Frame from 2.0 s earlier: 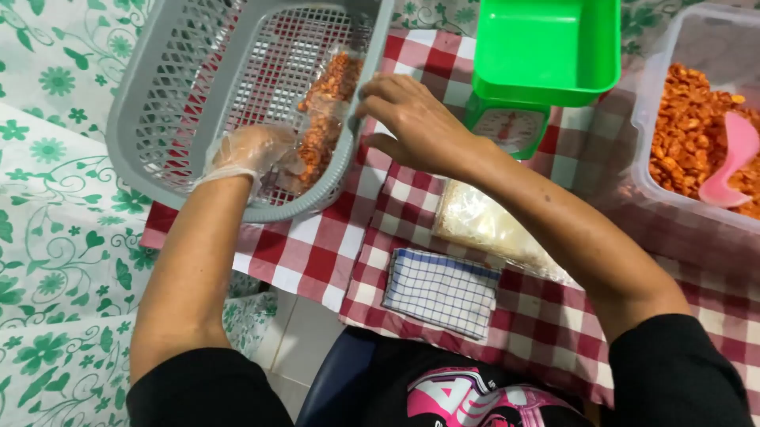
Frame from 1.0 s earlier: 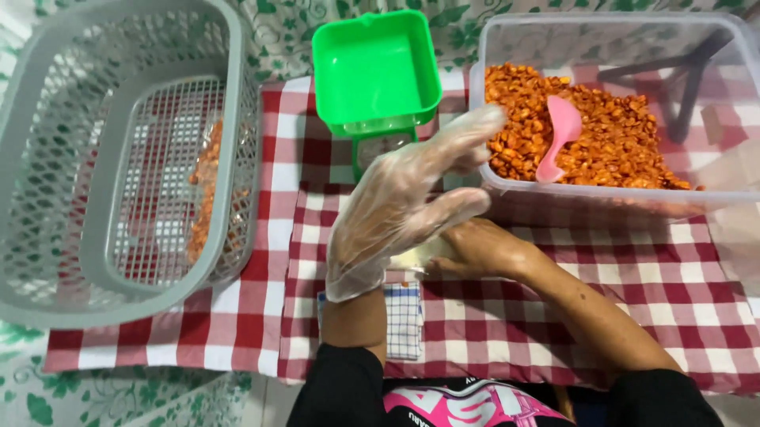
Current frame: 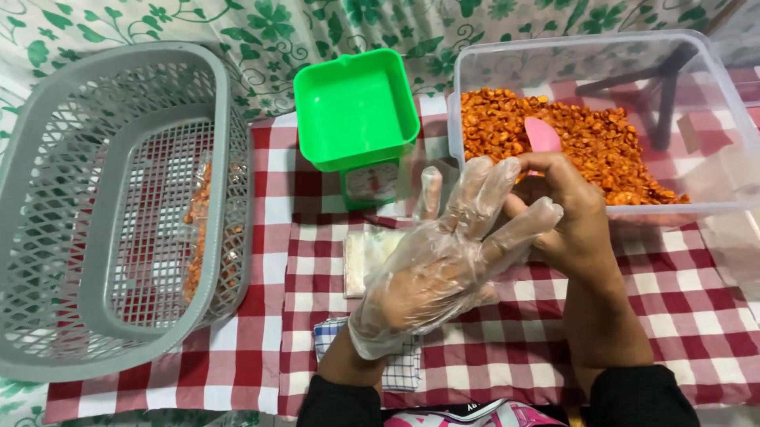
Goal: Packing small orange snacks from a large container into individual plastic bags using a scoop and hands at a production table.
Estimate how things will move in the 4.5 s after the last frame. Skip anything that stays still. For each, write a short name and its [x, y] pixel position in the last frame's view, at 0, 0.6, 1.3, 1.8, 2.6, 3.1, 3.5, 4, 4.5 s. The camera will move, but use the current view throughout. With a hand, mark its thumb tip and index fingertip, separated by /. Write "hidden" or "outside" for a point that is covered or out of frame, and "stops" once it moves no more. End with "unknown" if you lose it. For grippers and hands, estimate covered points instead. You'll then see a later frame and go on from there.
pink plastic scoop: [545, 142] [545, 142] [545, 142] [545, 146] [608, 125] [598, 112] [593, 127] [594, 130] [588, 137]
small clear plastic bag: [505, 225] [487, 237] [478, 223] [465, 206] [473, 202] [474, 208] [477, 206] [473, 205] [477, 196]
left hand: [529, 281]/[543, 216] [505, 287]/[489, 163] [493, 257]/[474, 143] [483, 227]/[449, 134] [489, 235]/[465, 141] [492, 237]/[473, 143] [494, 236]/[475, 143] [481, 235]/[473, 141] [487, 221]/[464, 132]
right hand: [502, 196]/[511, 168] [523, 214]/[515, 187] [521, 230]/[510, 209] [513, 220]/[504, 197] [648, 154]/[641, 151] [628, 118]/[615, 118] [624, 139]/[613, 132] [631, 140]/[620, 132] [642, 148]/[623, 138]

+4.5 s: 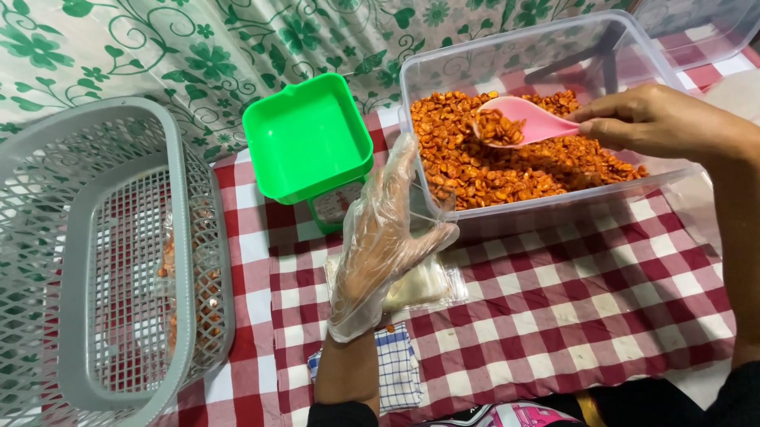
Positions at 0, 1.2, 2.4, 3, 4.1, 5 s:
pink plastic scoop: [540, 123] [474, 172] [575, 108] [588, 123] [562, 122] [542, 130]
right hand: [588, 129]/[570, 121] [541, 192]/[519, 164] [611, 110]/[610, 101] [633, 117]/[603, 118] [597, 129]/[586, 119] [581, 135]/[570, 126]

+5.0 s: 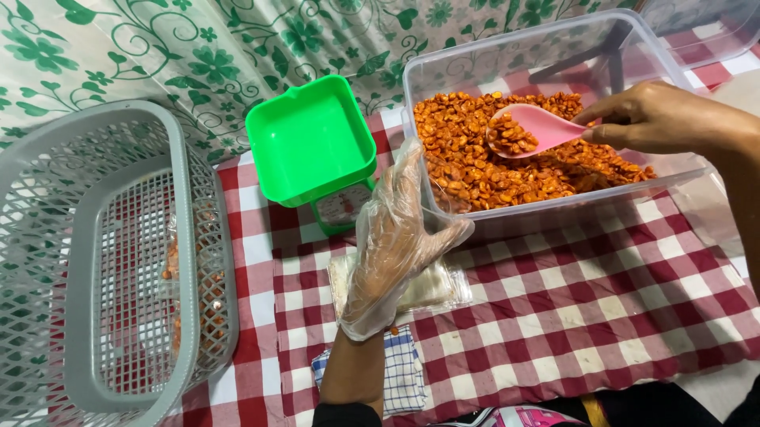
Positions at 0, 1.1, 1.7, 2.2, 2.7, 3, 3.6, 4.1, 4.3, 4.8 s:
pink plastic scoop: [549, 130] [495, 162] [490, 165] [487, 167] [485, 170] [479, 172] [556, 86] [558, 107] [568, 116] [571, 119]
right hand: [589, 135]/[578, 126] [552, 164]/[545, 163] [559, 165]/[570, 172] [556, 169]/[555, 170] [565, 180]/[557, 184] [557, 181]/[548, 181] [613, 81]/[585, 72] [606, 104]/[568, 99] [605, 112]/[584, 111] [600, 123]/[591, 116]

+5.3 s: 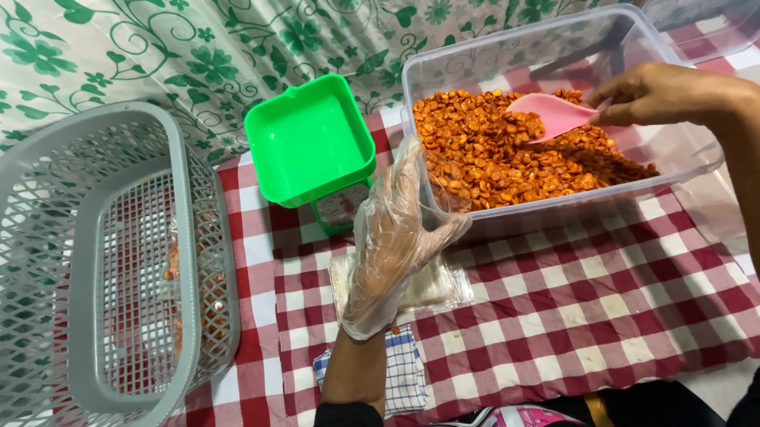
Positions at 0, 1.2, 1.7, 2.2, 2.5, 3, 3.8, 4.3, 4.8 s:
pink plastic scoop: [560, 116] [494, 158] [481, 165] [477, 161] [566, 72] [581, 96] [600, 125] [583, 117] [546, 127]
right hand: [597, 122]/[585, 110] [533, 156]/[539, 163] [554, 165]/[552, 173] [570, 168]/[539, 152] [617, 71]/[609, 66] [597, 95]/[597, 98] [631, 114]/[636, 128] [614, 121]/[609, 113] [586, 131]/[575, 133]

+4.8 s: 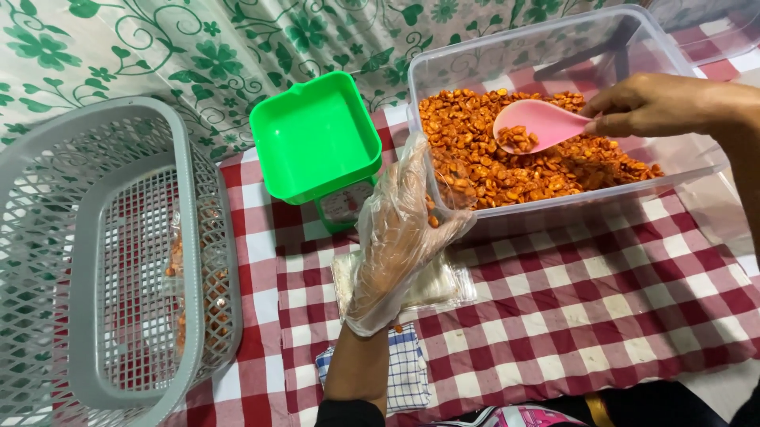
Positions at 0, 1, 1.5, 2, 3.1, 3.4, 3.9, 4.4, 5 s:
pink plastic scoop: [551, 125] [485, 168] [522, 111] [581, 95] [554, 117] [527, 128] [538, 113] [489, 150] [488, 129]
small clear plastic bag: [444, 200] [446, 206] [445, 199] [445, 196] [444, 196] [445, 196] [443, 196] [442, 203] [417, 209]
left hand: [471, 211]/[420, 142] [472, 211]/[409, 139] [473, 208]/[426, 151] [474, 209]/[427, 149] [470, 206]/[425, 149] [473, 207]/[423, 148] [474, 208]/[424, 146] [470, 209]/[422, 142] [452, 205]/[409, 147]
right hand: [592, 128]/[581, 131] [576, 175]/[542, 159] [589, 117]/[589, 111] [615, 85]/[622, 99] [585, 115]/[577, 111] [553, 125]/[545, 125] [564, 110]/[577, 125] [528, 132]/[575, 152] [544, 125]/[566, 137]

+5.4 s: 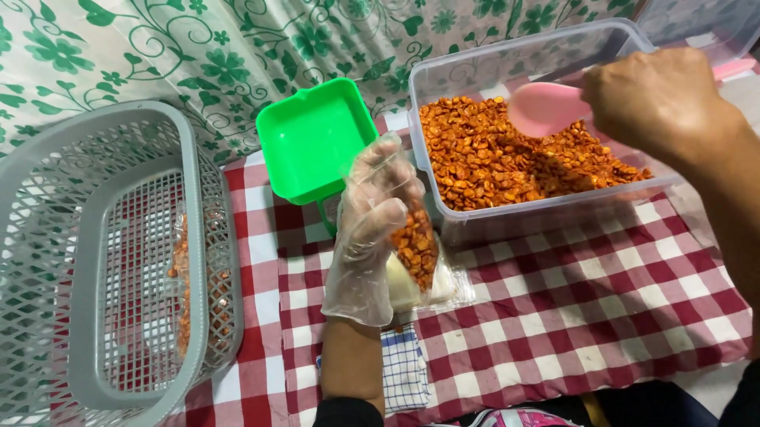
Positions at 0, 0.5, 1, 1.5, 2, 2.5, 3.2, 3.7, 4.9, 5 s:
pink plastic scoop: [563, 106] [569, 131] [546, 131] [538, 135] [534, 132] [512, 145] [471, 164] [474, 152] [536, 125] [533, 125]
small clear plastic bag: [411, 235] [435, 209] [440, 204] [442, 203] [442, 204] [445, 201] [441, 204] [425, 203] [436, 198] [438, 197]
left hand: [405, 205]/[394, 144] [458, 204]/[431, 156] [462, 206]/[430, 154] [465, 210]/[428, 152] [466, 203]/[428, 152] [468, 207]/[422, 148] [471, 206]/[421, 148] [461, 204]/[415, 143] [465, 208]/[427, 150] [466, 206]/[431, 152]
right hand: [607, 83]/[596, 92] [606, 110]/[631, 137] [563, 131]/[566, 130] [559, 130]/[561, 135] [558, 127]/[557, 130] [540, 135]/[543, 141] [526, 145]/[541, 174] [515, 148]/[525, 130] [561, 120]/[563, 127] [559, 120]/[561, 131]

